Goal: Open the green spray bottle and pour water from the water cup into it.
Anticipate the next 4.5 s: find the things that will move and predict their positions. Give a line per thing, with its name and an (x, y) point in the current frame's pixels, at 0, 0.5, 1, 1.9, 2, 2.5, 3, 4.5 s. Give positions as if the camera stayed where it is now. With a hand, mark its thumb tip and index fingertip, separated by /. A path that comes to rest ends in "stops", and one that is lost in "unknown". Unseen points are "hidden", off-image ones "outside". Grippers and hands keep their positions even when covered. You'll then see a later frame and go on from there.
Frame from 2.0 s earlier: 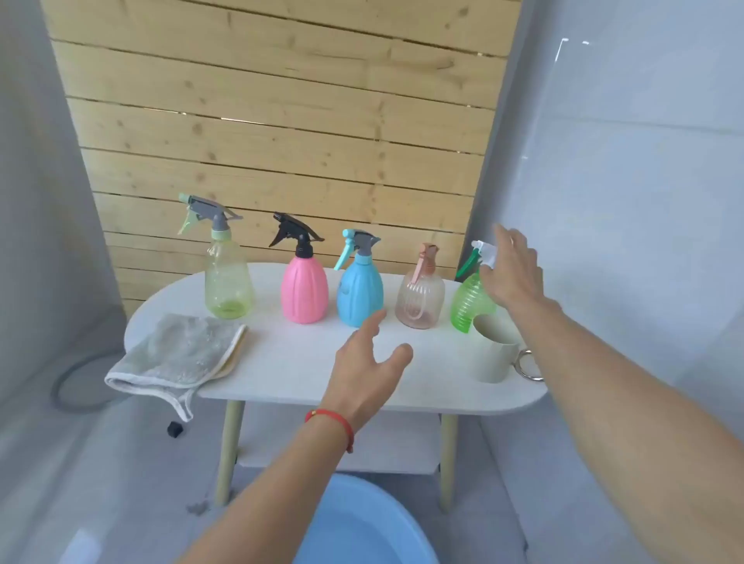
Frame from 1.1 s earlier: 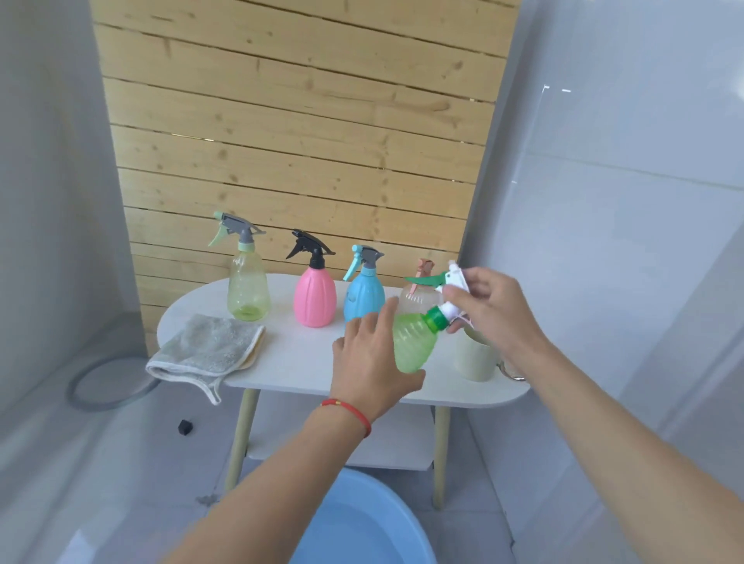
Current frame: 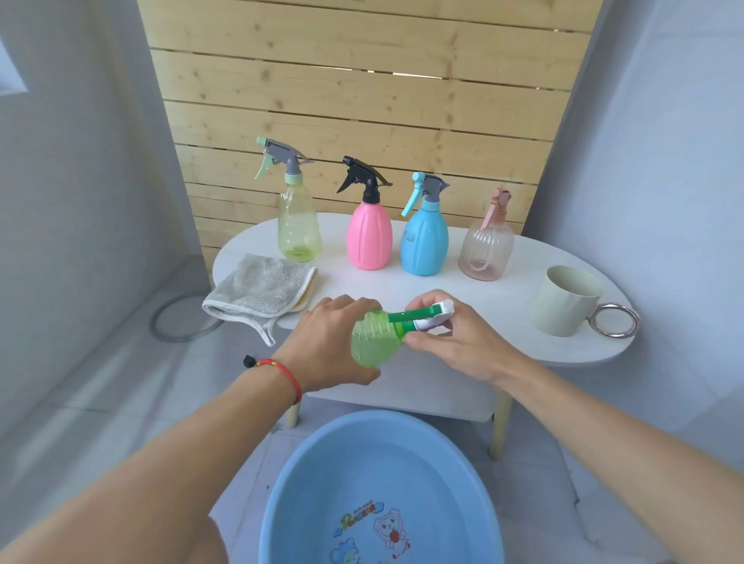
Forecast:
bright green ribbed bottle: (372, 338) (373, 342) (318, 320) (344, 334) (358, 341) (393, 365) (376, 438) (359, 547)
white and green spray head: (427, 316) (436, 324) (500, 293) (463, 319) stops
cream mug with metal ring handle: (566, 301) (566, 301) (566, 301) (566, 301) (566, 301) (584, 304) (490, 502) (410, 537)
left hand: (378, 373)/(377, 308) (376, 375)/(378, 298) (325, 352)/(305, 291) (365, 357)/(339, 301) (376, 368)/(359, 314) (411, 394)/(397, 334) (393, 467)/(380, 401) outside/(356, 515)
right hand: (399, 332)/(406, 318) (412, 333)/(414, 319) (474, 296)/(476, 284) (561, 272)/(564, 261) (591, 280)/(607, 280) (602, 324)/(598, 342) (519, 453)/(546, 493) (448, 526)/(484, 563)

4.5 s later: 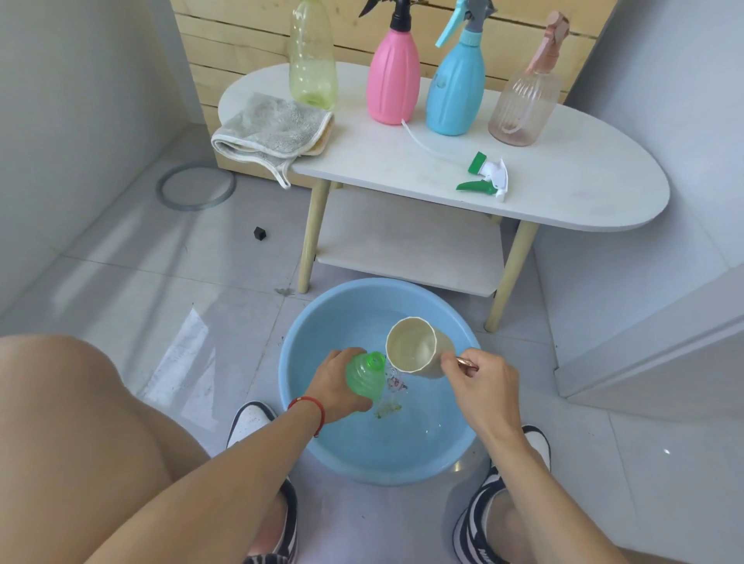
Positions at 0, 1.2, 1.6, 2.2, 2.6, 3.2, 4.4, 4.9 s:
bright green ribbed bottle: (365, 376) (371, 385) (373, 389) (374, 392) (375, 392) (372, 390) stops
cream mug with metal ring handle: (418, 348) (416, 344) (419, 343) (417, 342) (413, 337) (420, 340) (406, 358) (396, 358)
left hand: (369, 404)/(364, 353) (375, 410)/(369, 356) (377, 413)/(370, 358) (381, 416)/(370, 363) (382, 416)/(371, 362) (379, 414)/(366, 363) stops
right hand: (448, 357)/(477, 381) (443, 358)/(458, 376) (447, 355)/(458, 375) (446, 350)/(454, 373) (443, 349)/(449, 368) (442, 353)/(450, 371) (446, 372)/(475, 393) (443, 367)/(471, 387)

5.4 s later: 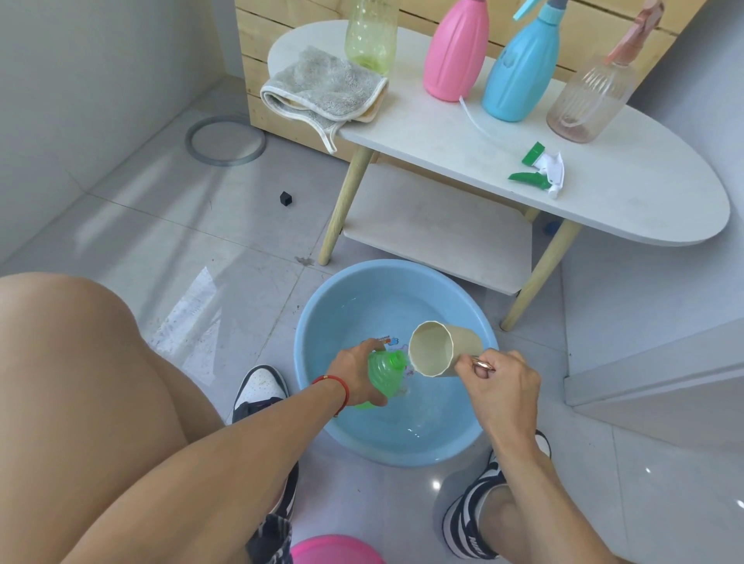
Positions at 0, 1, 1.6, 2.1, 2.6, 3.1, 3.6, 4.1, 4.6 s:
cream mug with metal ring handle: (443, 349) (450, 342) (449, 337) (445, 334) (448, 336) (428, 368) (433, 351) (447, 336) (444, 337)
left hand: (387, 399)/(382, 347) (387, 403)/(381, 352) (386, 406)/(381, 355) (389, 406)/(383, 356) (389, 404)/(378, 354) (387, 391)/(366, 346) (387, 388)/(374, 343) (393, 388)/(383, 342) (396, 391)/(384, 343)
right hand: (468, 367)/(490, 389) (471, 359)/(486, 382) (474, 345)/(480, 375) (469, 347)/(470, 371) (462, 350)/(467, 369) (437, 423)/(427, 419) (457, 368)/(450, 388) (475, 350)/(500, 382) (465, 353)/(478, 378)

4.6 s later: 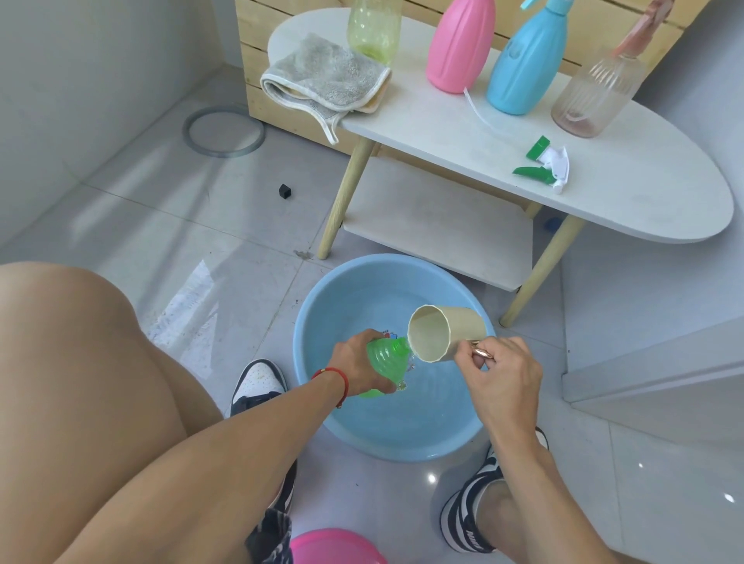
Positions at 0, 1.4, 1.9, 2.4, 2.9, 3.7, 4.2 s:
cream mug with metal ring handle: (445, 333) (450, 328) (448, 322) (442, 322) (446, 364) (441, 348) (430, 322)
right hand: (466, 349)/(479, 374) (470, 338)/(478, 365) (469, 335)/(475, 360) (465, 339)/(472, 367) (457, 374)/(463, 391) (470, 361)/(496, 383) (454, 338)/(460, 358)

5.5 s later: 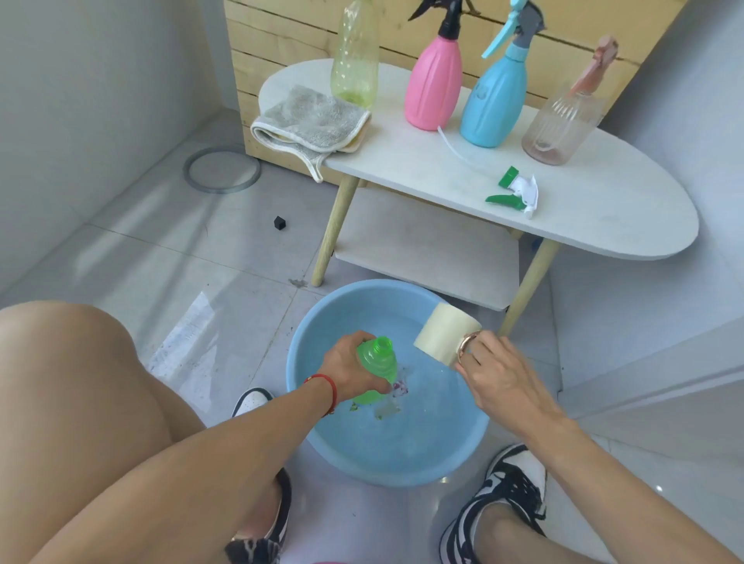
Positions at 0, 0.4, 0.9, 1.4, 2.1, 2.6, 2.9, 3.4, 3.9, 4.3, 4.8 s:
bright green ribbed bottle: (374, 366) (409, 304) (491, 210) (461, 205) (397, 198) (390, 212) (415, 216) (415, 206) (417, 213) (422, 214) (436, 190)
white and green spray head: (520, 192) (520, 192) (520, 192) (519, 186) (558, 164) (531, 162) (460, 189) (460, 185) (461, 200) (461, 198) (475, 192)
cream mug with metal ring handle: (448, 334) (509, 262) (640, 189) (637, 180) stops
left hand: (391, 387)/(376, 341) (417, 328)/(410, 277) (484, 250)/(469, 216) (463, 245)/(449, 212) (419, 236)/(394, 199) (403, 250)/(395, 205) (425, 259)/(420, 210) (432, 252)/(423, 201) (422, 259)/(420, 208) (425, 259)/(426, 211) (430, 248)/(430, 196)
right hand: (473, 359)/(475, 370) (556, 264)/(566, 299) (695, 197)/(659, 221) (520, 173)/(534, 177) (531, 180)/(532, 146) (518, 182)/(506, 150) (447, 197)/(430, 179) (427, 169)/(449, 176) (428, 193)/(472, 209) (431, 214)/(459, 203) (458, 158)/(450, 200)

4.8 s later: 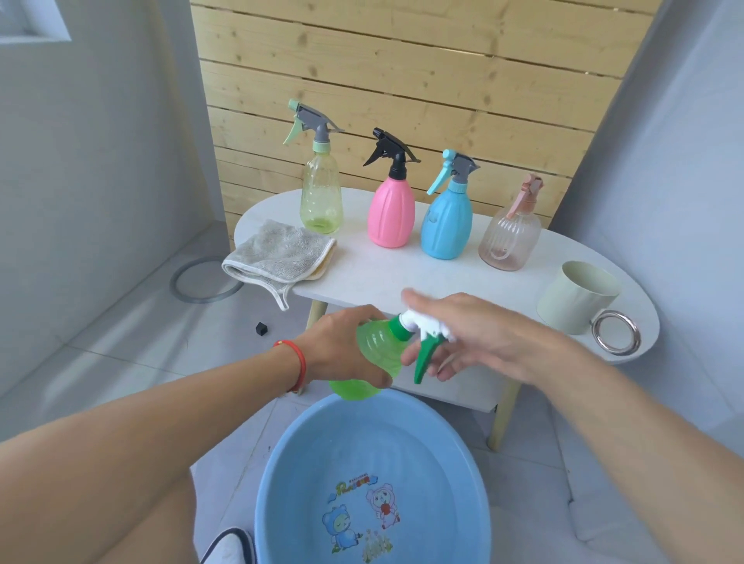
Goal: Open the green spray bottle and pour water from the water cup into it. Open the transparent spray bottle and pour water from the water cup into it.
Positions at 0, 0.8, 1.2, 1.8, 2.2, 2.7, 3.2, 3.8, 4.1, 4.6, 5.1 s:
bright green ribbed bottle: (370, 356) (606, 194) (609, 219) (588, 236) (580, 240) stops
white and green spray head: (422, 330) (656, 119) (635, 171) (597, 199) (604, 198) stops
transparent pinkish ribbed bottle: (510, 238) (510, 238) (510, 238) (510, 238) (516, 239) (433, 284) (380, 329) (370, 328) (336, 309) (309, 302) (340, 312)
dusty pink spray head: (528, 193) (528, 193) (528, 193) (528, 193) (523, 198) (491, 243) (446, 312) (440, 303) (491, 286) (485, 284) (464, 301)
left hand: (391, 378)/(389, 322) (508, 308)/(496, 276) (477, 303)/(483, 284) (478, 294)/(485, 277) (454, 304)/(466, 285) (450, 325)/(422, 236) (381, 367)/(392, 287) (371, 365)/(381, 289) (341, 338)/(341, 271) (327, 324)/(302, 261) (358, 334)/(335, 273)
right hand: (403, 299)/(403, 334) (637, 139)/(634, 115) (636, 183)/(627, 160) (614, 209)/(601, 184) (538, 197)/(522, 188) (489, 222)/(493, 225) (420, 322)/(411, 315) (415, 312)/(403, 302) (461, 295)/(459, 302) (464, 279)/(458, 281) (473, 274)/(492, 295)

